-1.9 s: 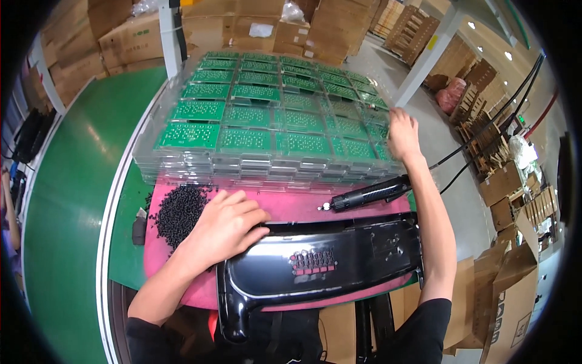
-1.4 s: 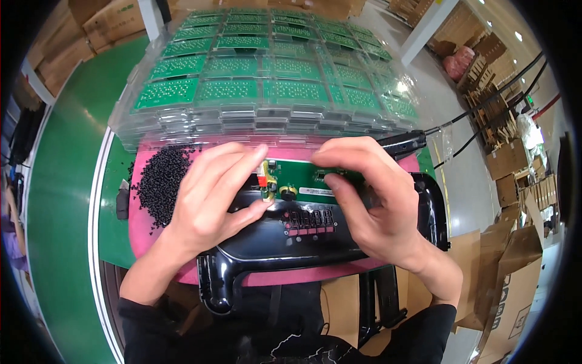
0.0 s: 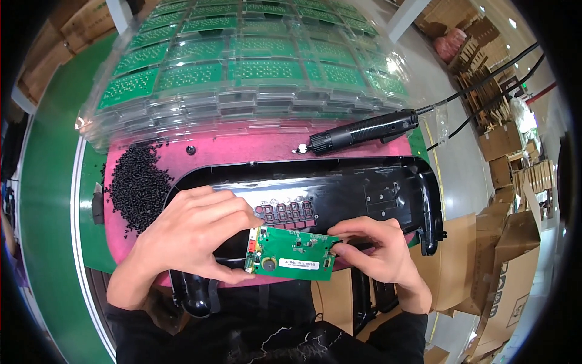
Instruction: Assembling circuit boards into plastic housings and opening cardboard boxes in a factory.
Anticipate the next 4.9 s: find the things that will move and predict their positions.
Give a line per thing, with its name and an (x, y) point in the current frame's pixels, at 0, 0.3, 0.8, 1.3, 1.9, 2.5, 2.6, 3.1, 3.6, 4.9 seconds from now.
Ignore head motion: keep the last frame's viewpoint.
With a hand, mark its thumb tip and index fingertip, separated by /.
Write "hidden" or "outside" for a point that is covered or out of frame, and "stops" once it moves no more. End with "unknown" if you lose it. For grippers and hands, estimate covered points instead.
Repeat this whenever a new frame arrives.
green circuit board: (291, 254) (291, 258) (287, 215) (286, 211) (283, 210) (275, 215) stops
black electric screwdriver: (362, 132) (362, 132) (362, 132) (362, 132) (362, 132) (374, 135) (368, 133) (369, 110) (363, 235) (426, 213)
left hand: (249, 268)/(251, 227) (250, 272)/(252, 232) (250, 239)/(250, 197) (251, 241)/(250, 192) (252, 236)/(250, 189) (176, 184)/(176, 164) (173, 193)/(174, 172) (168, 178)/(168, 170) (223, 208)/(230, 197) (237, 219)/(244, 206)
right hand: (339, 247)/(334, 230) (334, 262)/(332, 235) (322, 230)/(326, 190) (321, 229)/(324, 192) (322, 225)/(323, 188) (413, 137)/(416, 114) (402, 125)/(401, 106) (396, 86)/(368, 59) (468, 279)/(451, 206) (438, 226)/(428, 178)

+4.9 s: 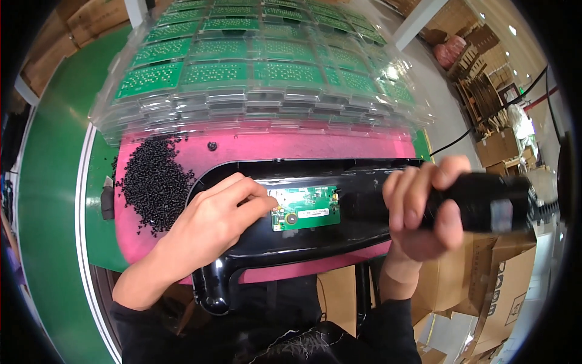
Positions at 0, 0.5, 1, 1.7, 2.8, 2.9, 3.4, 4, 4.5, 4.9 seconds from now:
black electric screwdriver: (441, 202) (423, 180) (415, 166) (396, 221) (386, 206) (397, 202) (390, 207) (381, 214) (390, 224) (400, 206)
left hand: (260, 214)/(269, 202) (252, 219)/(276, 207) (250, 222)/(281, 206) (265, 221)/(273, 204) (251, 208)/(260, 191) (247, 200)/(254, 192) (261, 204)/(252, 199) (265, 219)/(265, 206) (268, 218)/(268, 209) (264, 208)/(263, 203)
right hand: (454, 210)/(443, 173) (414, 177)/(407, 154) (378, 176)/(384, 146) (478, 232)/(447, 195) (427, 212)/(414, 158) (395, 203)/(392, 159) unknown

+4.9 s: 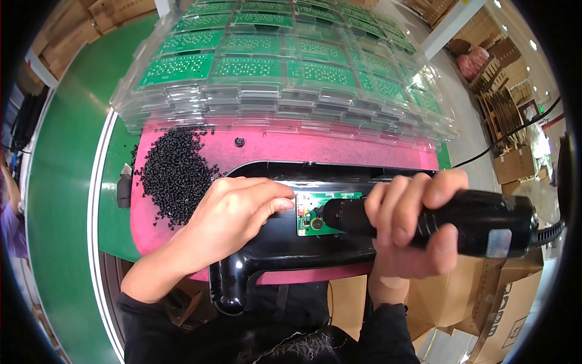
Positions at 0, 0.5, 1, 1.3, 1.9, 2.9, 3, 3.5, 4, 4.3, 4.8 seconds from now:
black plastic housing: (327, 218) (327, 218) (327, 218) (327, 218) (327, 218) (327, 218) (327, 218) (327, 218) (327, 218) (327, 218) (338, 243)
green circuit board: (326, 213) (326, 213) (326, 213) (326, 213) (326, 213) (326, 213) (326, 213) (326, 213) (326, 213) (326, 213) (338, 240)
black electric screwdriver: (432, 220) (418, 196) (413, 196) (416, 229) (416, 213) (421, 241) (425, 245) (451, 222) (449, 219) (448, 221) (432, 196)
left hand: (290, 210)/(290, 204) (287, 206)/(273, 204) (287, 218)/(281, 209) (296, 227)/(293, 214) (297, 216)/(276, 215) (296, 240)/(294, 226) (296, 243)/(294, 229) (289, 247)/(292, 249) outside/(248, 345) (214, 307)/(204, 292) (254, 316)/(239, 312)
right hand: (457, 236)/(442, 196) (382, 196)/(397, 163) (392, 195)/(391, 168) (476, 248)/(457, 218) (368, 243)/(384, 194) (469, 266)/(453, 229) (473, 273)/(458, 236) (464, 233)/(450, 201) (445, 236)/(436, 201) (437, 256)/(430, 211) (472, 169)/(452, 161)

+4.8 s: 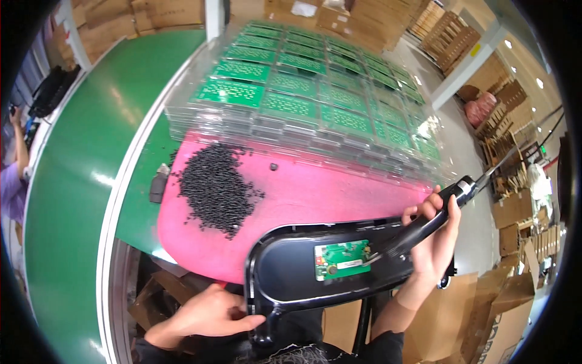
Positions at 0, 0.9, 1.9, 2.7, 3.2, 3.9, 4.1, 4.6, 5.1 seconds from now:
black plastic housing: (341, 264) hidden (47, 253) stops
green circuit board: (343, 259) hidden (49, 261) stops
black electric screwdriver: (426, 225) (414, 192) stops
black plastic housing: hidden (358, 322) (414, 327) (349, 255) (349, 255) (349, 255) (352, 253) (336, 243) (336, 243)
green circuit board: hidden hidden hidden hidden hidden hidden hidden (323, 97) (381, 236)
left hand: (261, 320)/(245, 316) (39, 255)/(50, 227) (151, 95)/(148, 68) (182, 94)/(173, 88) (172, 94)/(172, 92) (284, 215)/(300, 204) (281, 234)/(304, 229) (270, 192)/(300, 179) (318, 235)/(364, 192)
right hand: (459, 201)/(443, 196) (369, 316)/(380, 317) (417, 324)/(422, 326) (423, 133)/(433, 119) (433, 140)/(446, 149) (331, 91)/(328, 69) (310, 90)/(312, 72) (351, 107)/(347, 85) (406, 237)/(419, 221)

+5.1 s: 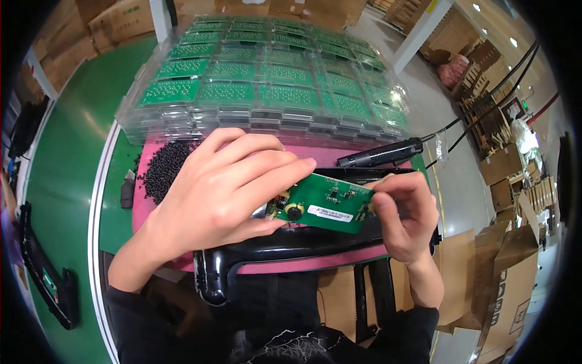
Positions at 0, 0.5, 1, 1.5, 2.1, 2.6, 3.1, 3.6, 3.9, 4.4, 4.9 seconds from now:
black electric screwdriver: (380, 155) (380, 155) (380, 155) (380, 155) (380, 155) (373, 146) (351, 119) (324, 153) (341, 159) (332, 156) (372, 160)
green circuit board: (326, 202) (302, 217) stops
left hand: (269, 212)/(300, 159) (278, 239)/(288, 196) (271, 234)/(284, 194) (275, 235)/(286, 194) (275, 233)/(283, 191) (200, 183)/(205, 168) (228, 170)/(231, 160) (270, 188)/(275, 184) (268, 197)/(267, 192) (273, 208)/(267, 194) (268, 213)/(266, 201)
right hand: (367, 201)/(378, 182) (331, 235)/(343, 204) (327, 234)/(335, 201) (328, 233)/(335, 202) (336, 232)/(343, 192) (410, 145)/(424, 127) (407, 111)/(383, 93) (433, 173)/(415, 148) (441, 194)/(429, 165) (422, 218)/(415, 179) (445, 199)/(418, 168)

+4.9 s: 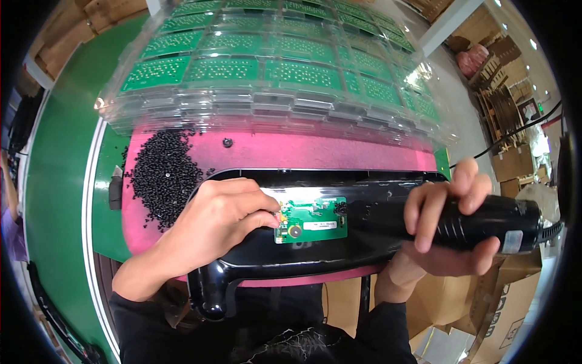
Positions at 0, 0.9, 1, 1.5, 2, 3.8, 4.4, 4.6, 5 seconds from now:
black electric screwdriver: (446, 222) (439, 200) (433, 199) (437, 206) (415, 232) (396, 221) (423, 235) (418, 238) (418, 239)
left hand: (277, 223)/(275, 208) (282, 240)/(272, 231) (280, 239)/(268, 230) (288, 236)/(282, 226) (295, 238)/(287, 221) (286, 218)/(279, 209) (300, 245)/(287, 227) (296, 249)/(282, 230) (297, 229)/(271, 221)
right hand: (494, 252)/(470, 201) (448, 218)/(416, 180) (434, 224)/(404, 182) (483, 222)/(447, 186) (485, 243)/(458, 216) (450, 242)/(408, 199) (501, 249)/(475, 213) (499, 259)/(471, 221) (476, 262)/(438, 221)

